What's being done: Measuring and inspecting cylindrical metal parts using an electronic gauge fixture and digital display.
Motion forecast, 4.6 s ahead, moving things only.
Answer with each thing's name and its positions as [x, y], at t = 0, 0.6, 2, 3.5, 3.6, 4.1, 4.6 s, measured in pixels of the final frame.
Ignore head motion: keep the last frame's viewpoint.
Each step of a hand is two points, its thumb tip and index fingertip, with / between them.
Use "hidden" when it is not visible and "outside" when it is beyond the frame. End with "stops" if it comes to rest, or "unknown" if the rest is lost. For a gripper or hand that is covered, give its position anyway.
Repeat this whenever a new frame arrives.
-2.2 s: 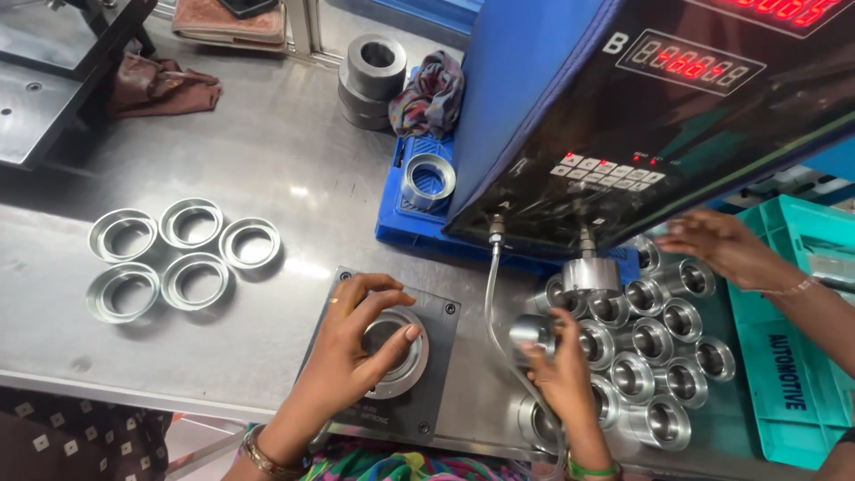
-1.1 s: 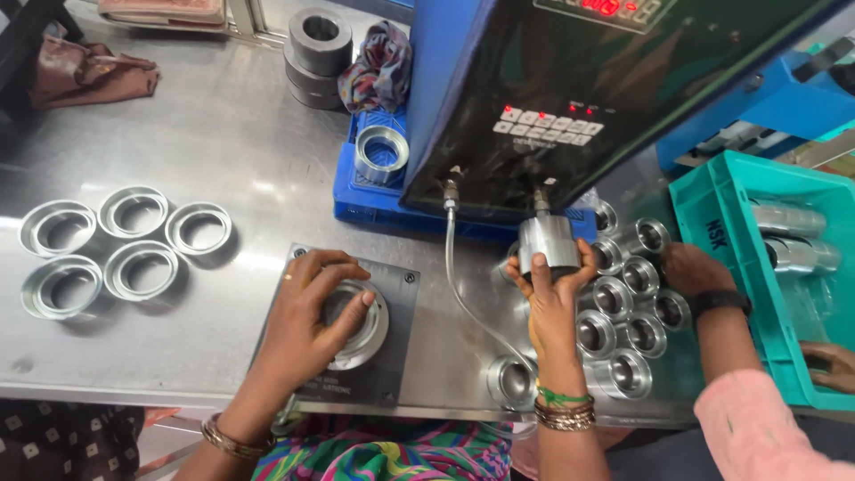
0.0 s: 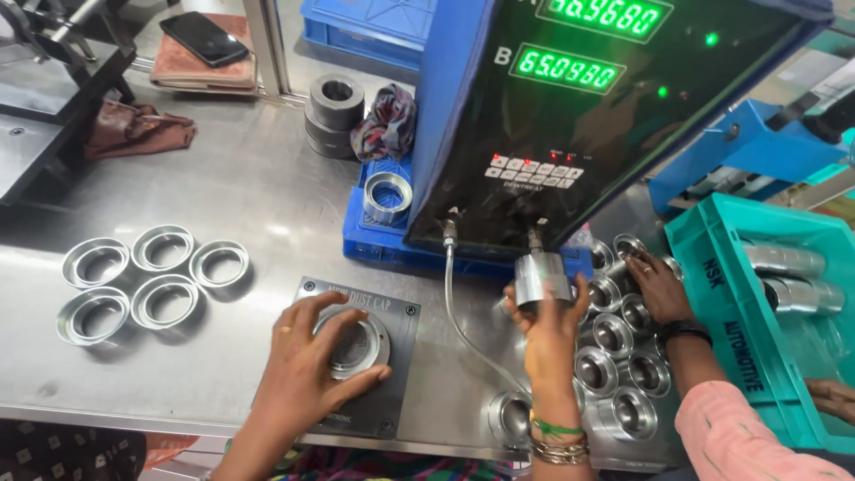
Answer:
steel dust cap: [347, 342] [345, 341] [207, 303] stops
steel dust cap: [542, 291] [496, 343] [354, 338] [355, 331] [354, 331] [356, 322] [222, 328]
steel dust cap: [512, 418] [512, 418] [440, 396] [547, 273] [545, 273] [526, 329] [318, 343]
left hand: [382, 365]/[359, 313] [375, 367]/[357, 300] [383, 359]/[377, 312] [382, 356]/[377, 300] [381, 357]/[377, 300] [382, 349]/[364, 288] [261, 334]/[220, 297]
right hand: [643, 277]/[629, 252] [495, 351]/[505, 305] [432, 429]/[456, 361] [542, 275]/[576, 264] [540, 273]/[574, 259] [523, 327]/[556, 302] [313, 374]/[326, 288]

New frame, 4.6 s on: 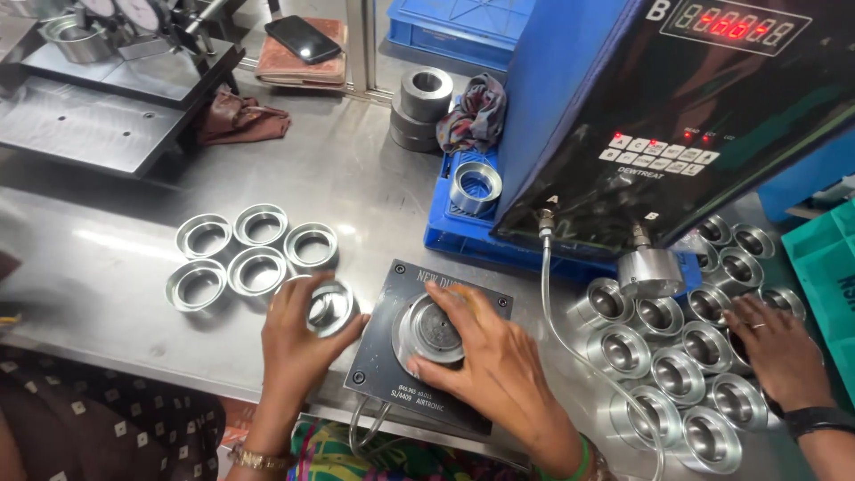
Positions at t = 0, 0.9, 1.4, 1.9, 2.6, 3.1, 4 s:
steel dust cap: [326, 307] [357, 257] stops
steel dust cap: [436, 329] [468, 293] [468, 293] [468, 293] [468, 293] [458, 308] [332, 334]
steel dust cap: [647, 414] [609, 405] [599, 390] [644, 283] [632, 277] [636, 338] [439, 323]
steel dust cap: [679, 375] [679, 375] [679, 375] hidden hidden hidden [622, 339]
right hand: [419, 362]/[434, 276] [708, 297]/[704, 273] [728, 288]/[706, 253] [720, 276]/[702, 245] [730, 330]/[696, 295] [609, 348]/[623, 304] [575, 353]/[588, 339]

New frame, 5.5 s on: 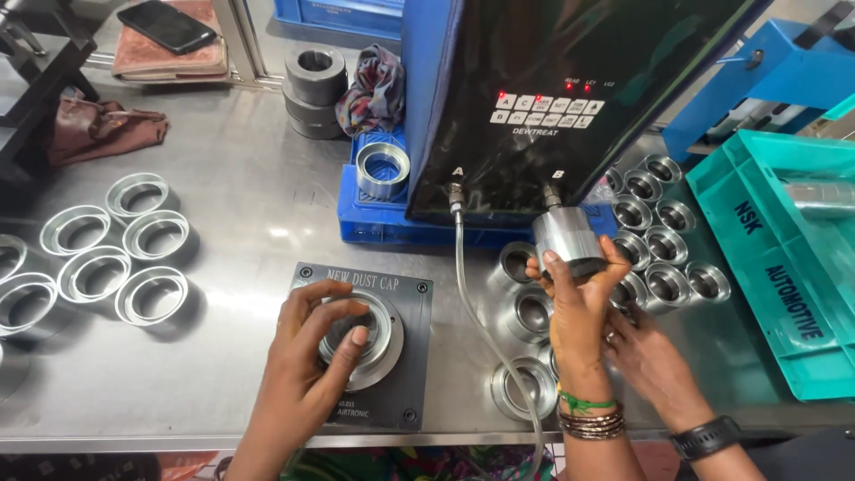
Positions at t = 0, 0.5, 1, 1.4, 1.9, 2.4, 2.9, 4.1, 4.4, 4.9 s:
steel dust cap: [355, 329] [358, 338] [362, 337] [367, 338] [223, 299] stops
steel dust cap: [570, 251] [573, 255] [571, 261] [581, 321] [350, 340] [356, 346] [372, 343] [363, 341] stops
steel dust cap: hidden hidden hidden hidden [567, 377] [567, 377] [560, 393] [566, 258] [574, 259] [575, 262]
left hand: [362, 330]/[362, 311] [375, 345]/[369, 321] [399, 365]/[366, 307] [403, 381]/[370, 292] [284, 308]/[223, 271] [289, 314]/[258, 282] [400, 338]/[371, 293] [539, 425]/[513, 387] [516, 429]/[497, 413] [527, 423]/[513, 392]
right hand: [565, 326]/[560, 293] [558, 259]/[602, 243] [567, 254]/[607, 231] [577, 316]/[611, 281] [329, 389]/[334, 298] [550, 427]/[548, 369] [528, 415]/[549, 353] [578, 263]/[598, 244] [558, 262]/[601, 239] [583, 257]/[600, 245]

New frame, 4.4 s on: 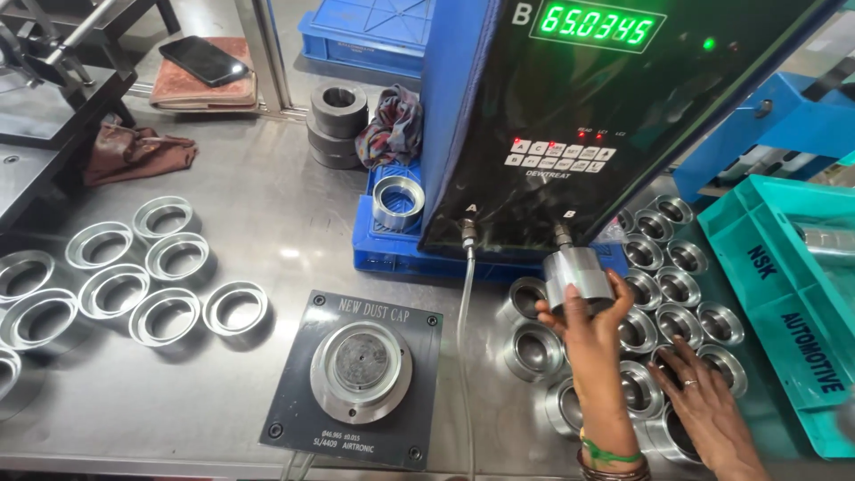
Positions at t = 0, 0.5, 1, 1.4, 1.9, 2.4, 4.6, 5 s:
steel dust cap: [578, 289] [580, 290] [582, 287] [582, 288] [585, 288] [587, 288] [586, 301] [528, 373]
clear air hose: [464, 329] [469, 335] [476, 328] [477, 326] [480, 333] [484, 339] [468, 347] [468, 347]
left hand: [516, 461]/[497, 443] [526, 454]/[513, 421] [496, 318]/[462, 288] [482, 311]/[480, 288] [480, 322]/[476, 299] [485, 349]/[489, 327] unknown
right hand: [563, 290]/[607, 270] [588, 287]/[606, 275] [590, 287]/[608, 276] [591, 288]/[607, 276] [591, 287]/[609, 276] [594, 289]/[612, 277] [615, 298]/[583, 287] [521, 393]/[533, 333]

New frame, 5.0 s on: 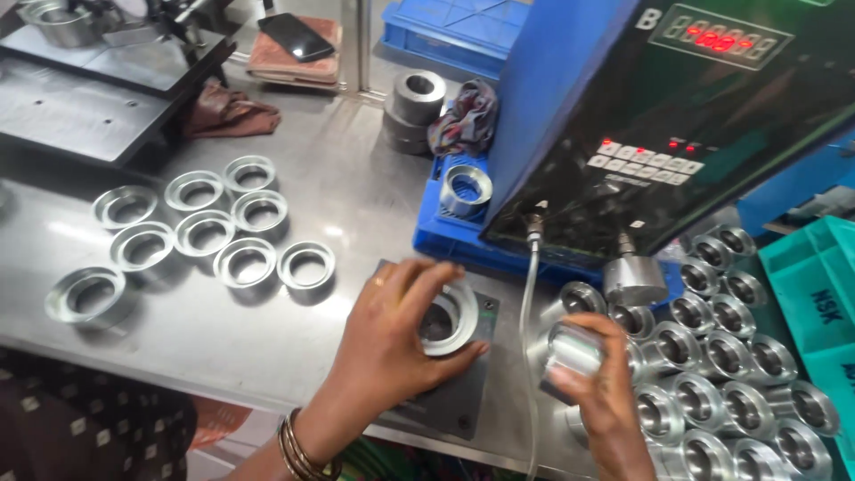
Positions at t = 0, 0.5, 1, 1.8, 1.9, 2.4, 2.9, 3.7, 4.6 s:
steel dust cap: [441, 315] [273, 331] [257, 314] [219, 274] stops
steel dust cap: [572, 358] [420, 333] [416, 333] [413, 334] [413, 332] [426, 324] [300, 284] [274, 268] [281, 260]
steel dust cap: [596, 419] [587, 430] [580, 439] [634, 303] [634, 299] [632, 354] [412, 324] [397, 329] [411, 327]
steel dust cap: [570, 346] [570, 346] [570, 346] [570, 346] [570, 346] [570, 346] [570, 346] [561, 384] [641, 305]
left hand: [472, 346]/[452, 273] [313, 334]/[280, 302] [312, 293]/[312, 270] [417, 298]/[418, 293] [417, 298]/[419, 292] [464, 371]/[437, 284] [351, 307]/[311, 256] [311, 290]/[286, 249] [441, 338]/[425, 295]
right hand: [572, 367]/[587, 317] [407, 379]/[426, 295] [558, 458]/[588, 409] [632, 302]/[671, 295] [630, 300]/[672, 288] [615, 351]/[665, 330] [388, 359]/[415, 278] [539, 390]/[574, 353] [614, 306]/[678, 290]

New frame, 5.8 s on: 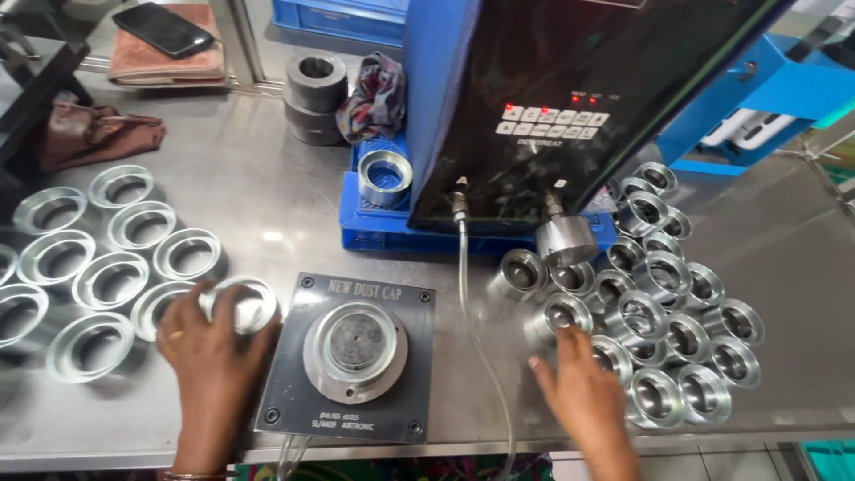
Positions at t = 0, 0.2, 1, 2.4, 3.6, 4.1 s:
steel dust cap: [243, 307] [236, 288] stops
steel dust cap: [357, 339] [357, 339] [359, 346] [183, 375] [163, 376] hidden
steel dust cap: [564, 318] [527, 380] [577, 262] [361, 339] [351, 345] [357, 345]
steel dust cap: [572, 277] [572, 277] [572, 277] [572, 277] [566, 262] [576, 307]
left hand: [272, 324]/[240, 291] [246, 301]/[206, 274] [371, 331]/[340, 284] [226, 380]/[178, 347] [348, 315]/[333, 296] [394, 381]/[350, 304]
right hand: [536, 360]/[562, 331] [504, 399]/[541, 345] [570, 258]/[608, 247] [468, 357]/[488, 312] [589, 254]/[584, 246] [551, 303]/[602, 269]

